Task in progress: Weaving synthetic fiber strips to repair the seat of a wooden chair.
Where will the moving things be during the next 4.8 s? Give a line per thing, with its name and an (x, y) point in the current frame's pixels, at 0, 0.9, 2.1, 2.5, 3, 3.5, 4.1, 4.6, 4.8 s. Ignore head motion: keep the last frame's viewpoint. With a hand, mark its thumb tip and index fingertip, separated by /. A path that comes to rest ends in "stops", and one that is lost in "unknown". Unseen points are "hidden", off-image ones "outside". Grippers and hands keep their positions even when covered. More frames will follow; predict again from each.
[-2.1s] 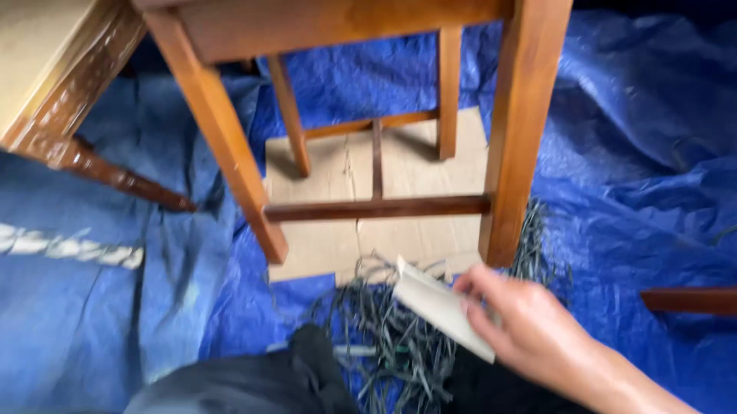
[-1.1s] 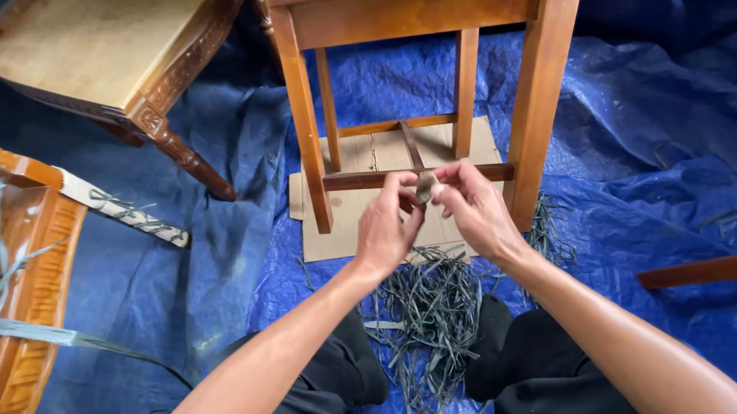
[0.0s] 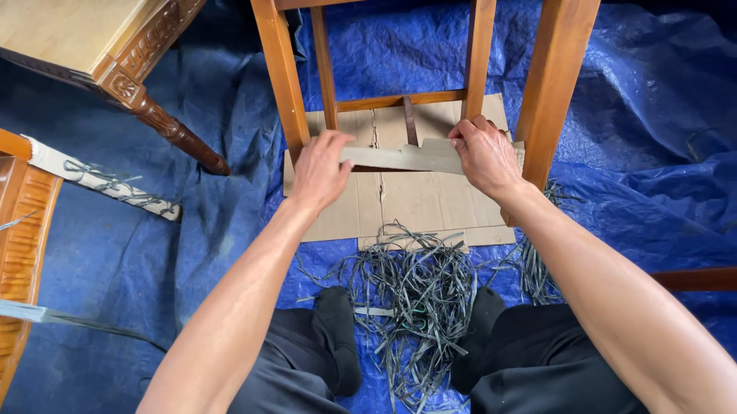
folded cardboard strip: (419, 158) (409, 159) (413, 163) (413, 155) (417, 159) (431, 168) stops
gray fiber strip: hidden hidden hidden hidden hidden (420, 196) (469, 204) (441, 225) (433, 225)
left hand: (349, 163)/(348, 143) (349, 164)/(352, 158) (356, 164)/(368, 148) (354, 161)/(370, 144) (373, 160)/(372, 148) (377, 166)/(373, 142) outside outside outside
right hand: (454, 140)/(456, 138) (470, 174)/(465, 147) (433, 255)/(437, 252) (425, 258)/(423, 241) (419, 242)/(425, 240) (450, 195)/(454, 197) (495, 204)/(498, 204) (458, 225)/(461, 224) (453, 224)/(455, 223)

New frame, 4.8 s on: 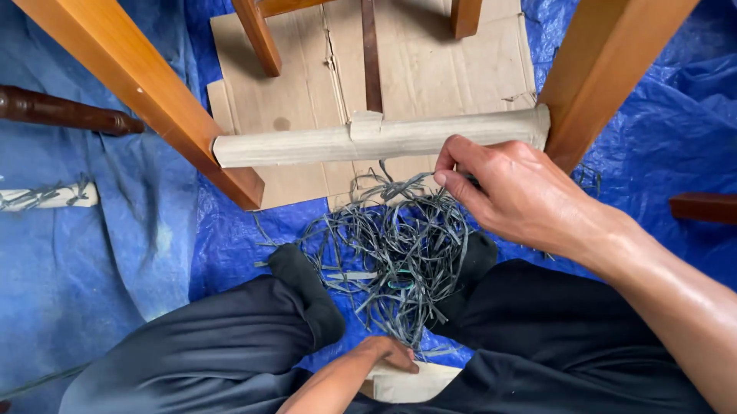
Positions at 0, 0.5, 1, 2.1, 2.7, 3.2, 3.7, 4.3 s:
folded cardboard strip: (382, 139) (382, 139) (382, 139) (382, 139) (377, 82) (389, 79) (378, 84) (378, 84)
tangled pile of gray fiber strips: (394, 253) (397, 201) (385, 212) stops
gray fiber strip: (412, 179) (427, 162) (428, 146) (383, 123) (365, 99) (369, 72) (358, 73) (358, 57)
left hand: (416, 374)/(411, 369) (405, 243)/(407, 233) (410, 225)/(398, 229) (387, 111)/(385, 98) (362, 94)/(350, 60) (370, 48)/(355, 53) (360, 63)/(345, 67) (346, 88)/(346, 76)
right hand: (442, 178)/(446, 170) (453, 168)/(460, 156) (454, 139)/(462, 132) (408, 145)/(412, 157) (366, 93)/(360, 90) (372, 75)/(367, 79) (361, 109)/(343, 118) outside/(349, 14)

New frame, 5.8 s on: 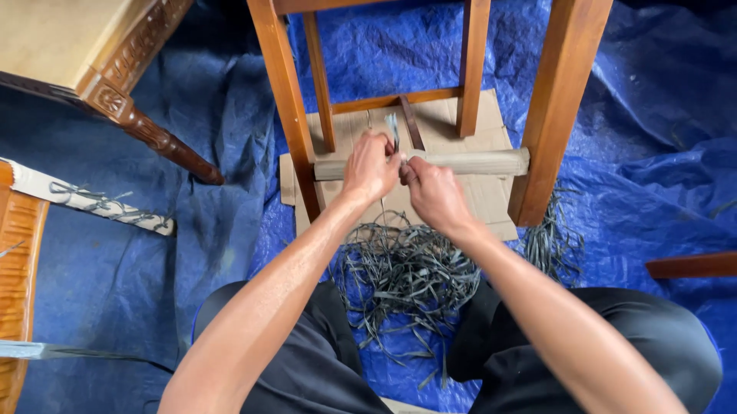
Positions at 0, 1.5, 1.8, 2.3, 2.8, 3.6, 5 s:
gray fiber strip: (400, 155) (386, 139) (393, 143) (396, 154) (402, 162) (402, 161) (395, 152)
left hand: (402, 154)/(392, 156) (389, 132)/(382, 130) (379, 129)/(376, 129) (397, 164)/(394, 156) (391, 160)/(391, 164) (382, 182)/(378, 186) (381, 145)/(380, 149)
right hand: (407, 168)/(407, 176) (392, 156)/(389, 151) (395, 144)/(392, 153) (398, 142)/(401, 153) (410, 152)/(410, 146) (416, 137)/(423, 135) (395, 149)/(401, 149)

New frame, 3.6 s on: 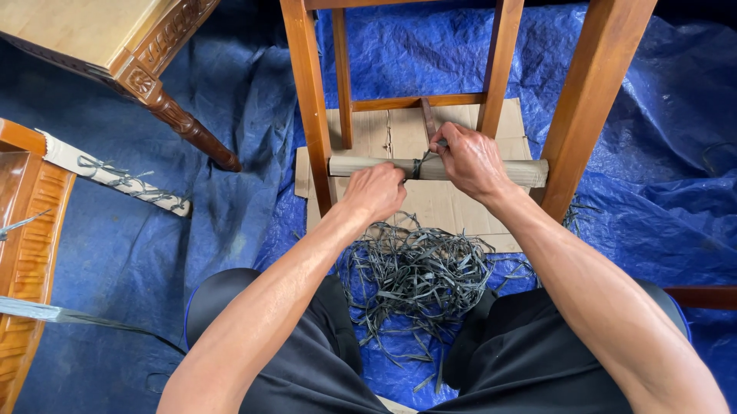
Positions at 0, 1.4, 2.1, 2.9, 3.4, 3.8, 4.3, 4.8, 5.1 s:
left hand: (395, 186)/(390, 190) (397, 150)/(396, 154) (400, 166)/(395, 166) (404, 168)/(404, 151) (405, 163)/(400, 142) (403, 153)/(409, 150) (406, 160)/(405, 157) (401, 156)/(398, 154) (396, 150)/(397, 142)
right hand: (433, 144)/(440, 142) (411, 155)/(416, 155) (409, 157)/(412, 162) (412, 167)/(416, 165) (415, 161)/(417, 150) (415, 159)/(424, 151) (416, 162)/(423, 154) (419, 183)/(429, 174) (420, 239)/(423, 233)

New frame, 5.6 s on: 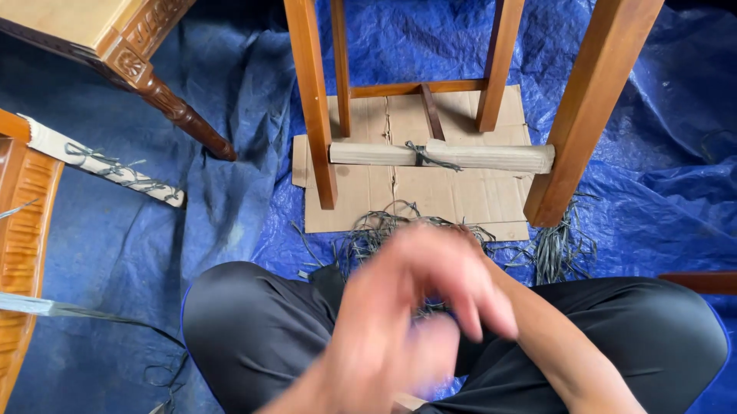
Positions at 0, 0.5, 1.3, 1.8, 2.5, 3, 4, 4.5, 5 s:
gray fiber strip: hidden (406, 204) (413, 97) (380, 152) (384, 162) (383, 153) (374, 140) stops
left hand: (453, 311)/(468, 313) (441, 312)/(453, 305) (415, 132)/(417, 136) (379, 121)/(375, 130) (387, 140)/(378, 147) (388, 129)/(387, 143) (378, 125)/(369, 132) (371, 146)/(362, 148) (380, 146)/(374, 143)
right hand: (439, 240)/(436, 232) (423, 199)/(429, 199) (451, 99)/(412, 123) (392, 180)/(388, 192) (395, 173)/(391, 177) (382, 174)/(384, 181) (387, 133)/(386, 132) (384, 120)/(388, 124) (379, 118)/(384, 119)

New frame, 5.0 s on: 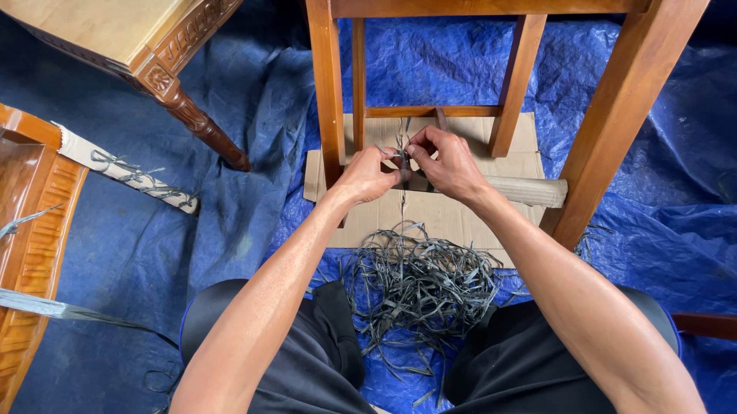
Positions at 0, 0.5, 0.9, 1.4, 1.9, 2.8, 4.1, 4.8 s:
left hand: (408, 174)/(401, 170) (405, 165)/(398, 166) (400, 147)/(389, 149) (398, 126)/(393, 132) (394, 174)/(394, 149) (398, 175)/(401, 155) (384, 190)/(389, 193) (394, 195)/(390, 195)
right hand: (409, 148)/(414, 148) (412, 171)/(409, 166) (409, 161)/(409, 164) (408, 174)/(399, 169) (405, 167)/(406, 173) (406, 162)/(409, 175) (424, 145)/(431, 144) (408, 159)/(415, 161)

